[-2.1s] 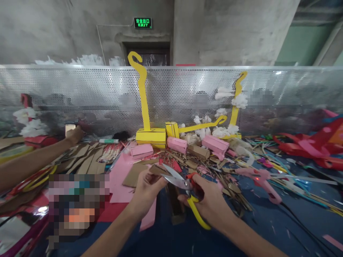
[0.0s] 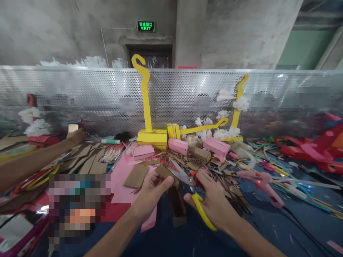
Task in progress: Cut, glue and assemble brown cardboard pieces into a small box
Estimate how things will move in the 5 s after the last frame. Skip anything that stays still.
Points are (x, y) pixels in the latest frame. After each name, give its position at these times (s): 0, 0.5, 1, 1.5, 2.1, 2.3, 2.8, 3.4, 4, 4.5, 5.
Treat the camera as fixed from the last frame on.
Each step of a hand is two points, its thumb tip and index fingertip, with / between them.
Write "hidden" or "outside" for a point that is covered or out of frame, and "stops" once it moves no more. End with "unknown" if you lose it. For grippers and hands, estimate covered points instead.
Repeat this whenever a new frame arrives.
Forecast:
scissors with yellow and red handles: (191, 184) (190, 187) (194, 172) (192, 180) (201, 197) stops
small brown cardboard piece: (164, 173) (164, 173) (166, 170) (171, 173) (195, 176) (194, 176) (192, 180) (195, 178) (193, 173) (194, 177) (192, 178)
open brown cardboard box: (177, 204) (177, 204) (177, 204) (177, 204) (176, 205) (179, 206) (180, 199) (179, 186) (175, 179) (174, 180) (174, 183)
left hand: (173, 177)/(176, 170) (175, 180)/(177, 178) (171, 171)/(172, 176) (171, 171)/(171, 180) (186, 232)/(185, 196) (185, 233)/(190, 196) (183, 217)/(187, 188) (179, 189)/(184, 174) (177, 186)/(176, 169) (178, 187)/(176, 172) (180, 193)/(178, 172)
right hand: (185, 193)/(195, 189) (182, 195)/(198, 195) (193, 179)/(198, 182) (200, 185)/(197, 180) (193, 177)/(191, 173) (193, 178)/(191, 173) (191, 183)/(188, 179) (191, 180)/(189, 180) (198, 173)/(193, 179) (194, 176)/(194, 185) (194, 177)/(195, 187)

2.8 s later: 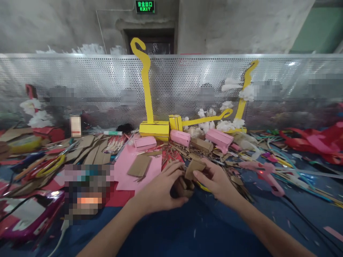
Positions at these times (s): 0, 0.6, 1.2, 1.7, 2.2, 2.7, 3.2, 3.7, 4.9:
open brown cardboard box: (182, 187) (182, 175) (178, 168) (176, 169) (177, 172) (177, 173) (177, 175) (177, 175) (175, 183)
left hand: (185, 203)/(189, 177) (181, 177)/(186, 164) (179, 175)/(178, 159) (181, 176)/(178, 161) (182, 181)/(181, 162) (182, 181)/(180, 162) (180, 182)/(183, 165) (180, 183)/(182, 165) (176, 172)/(180, 170)
right hand: (193, 172)/(190, 169) (193, 169)/(191, 170) (201, 163)/(195, 169) (197, 166)/(197, 174) (197, 166)/(198, 176) (194, 169)/(194, 178) (193, 171)/(194, 185) (192, 172)/(193, 186) (194, 169)/(195, 175)

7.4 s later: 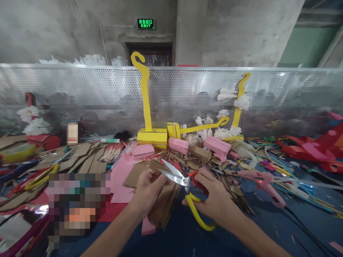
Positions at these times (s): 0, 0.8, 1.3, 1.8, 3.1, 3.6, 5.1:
scissors with yellow and red handles: (186, 183) (187, 184) (188, 186) (190, 185) (192, 188) (194, 188) (193, 191)
small brown cardboard piece: (157, 168) (157, 169) (159, 171) (160, 169) (164, 176) (165, 175) (175, 186)
left hand: (170, 175)/(169, 173) (171, 175)/(172, 174) (174, 177)/(176, 176) (169, 174)/(170, 171) (176, 182)/(178, 180) (175, 181)/(177, 180) (182, 189)/(185, 188)
right hand: (187, 196)/(196, 191) (187, 198)/(197, 193) (185, 199)/(199, 195) (184, 196)/(201, 194) (187, 196)/(198, 191) (188, 194)/(203, 194) (186, 195)/(203, 198)

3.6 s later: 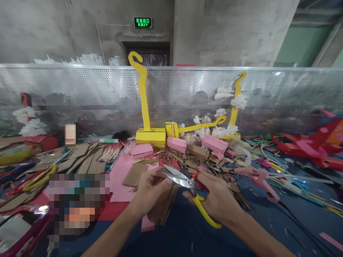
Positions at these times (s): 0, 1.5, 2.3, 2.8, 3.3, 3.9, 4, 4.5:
scissors with yellow and red handles: (192, 186) (191, 188) (193, 179) (188, 177) (188, 181) (188, 181) (188, 180) (188, 184)
small brown cardboard piece: (163, 173) (173, 183) (163, 167) stops
left hand: (173, 179)/(175, 177) (180, 186)/(183, 185) (167, 167)/(167, 168) (169, 169)/(166, 167) (171, 173)/(167, 170) (170, 172)/(167, 168) (170, 171)/(166, 168) (171, 174)/(168, 166)
right hand: (186, 191)/(200, 191) (184, 192)/(200, 194) (188, 182)/(195, 182) (187, 187)/(192, 178) (185, 191)/(194, 187) (185, 191)/(195, 188) (186, 191)/(194, 185) (182, 195)/(195, 192)

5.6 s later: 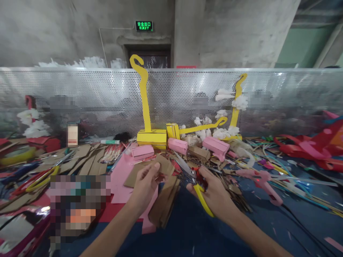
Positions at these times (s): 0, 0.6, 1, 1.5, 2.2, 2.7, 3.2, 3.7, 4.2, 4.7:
scissors with yellow and red handles: (195, 179) (192, 179) (193, 180) (192, 182) (208, 179) (204, 185) (208, 186) (204, 184) (205, 184) (204, 178)
small brown cardboard piece: (163, 166) (161, 170) (161, 167) (161, 172) (169, 184) (174, 190) (174, 189) (174, 186) (175, 188) (171, 179)
left hand: (162, 165)/(162, 168) (164, 170)/(164, 163) (166, 168)/(166, 165) (171, 174)/(171, 169) (179, 186)/(184, 183) (182, 194)/(187, 189) (184, 190)/(188, 190) (181, 187)/(185, 187) (183, 189)/(187, 191) (176, 180)/(177, 178)
right hand: (188, 183)/(198, 184) (186, 185)/(197, 186) (187, 185)/(195, 184) (185, 188)/(194, 188) (190, 186)/(190, 186) (185, 200)/(191, 194) (186, 194)/(192, 192) (185, 191)/(190, 191) (184, 194)/(189, 194) (185, 187)/(189, 184)

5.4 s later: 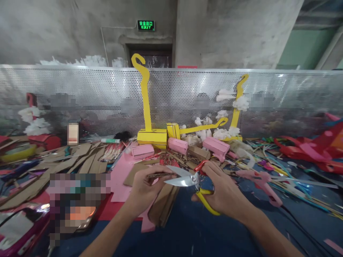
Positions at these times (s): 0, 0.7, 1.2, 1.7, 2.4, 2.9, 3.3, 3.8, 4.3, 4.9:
scissors with yellow and red handles: (195, 180) (193, 185) (193, 185) (192, 185) (192, 186) (193, 186) stops
small brown cardboard piece: (158, 176) (159, 182) (160, 182) (161, 181) (160, 181) (161, 181) stops
left hand: (169, 177)/(172, 174) (176, 189)/(176, 182) (176, 187)/(178, 181) (175, 186)/(179, 180) (176, 189)/(177, 181) (175, 187)/(177, 183) (175, 189)/(177, 184) (174, 188)/(176, 184) (170, 190)/(176, 185) (173, 190)/(177, 186)
right hand: (194, 192)/(199, 177) (193, 195)/(198, 182) (192, 192)/(198, 180) (194, 188)/(198, 182) (195, 186)/(199, 185) (198, 186)/(199, 183) (201, 186)/(201, 186) (195, 186)/(199, 182) (202, 188)/(202, 189) (197, 191)/(199, 187)

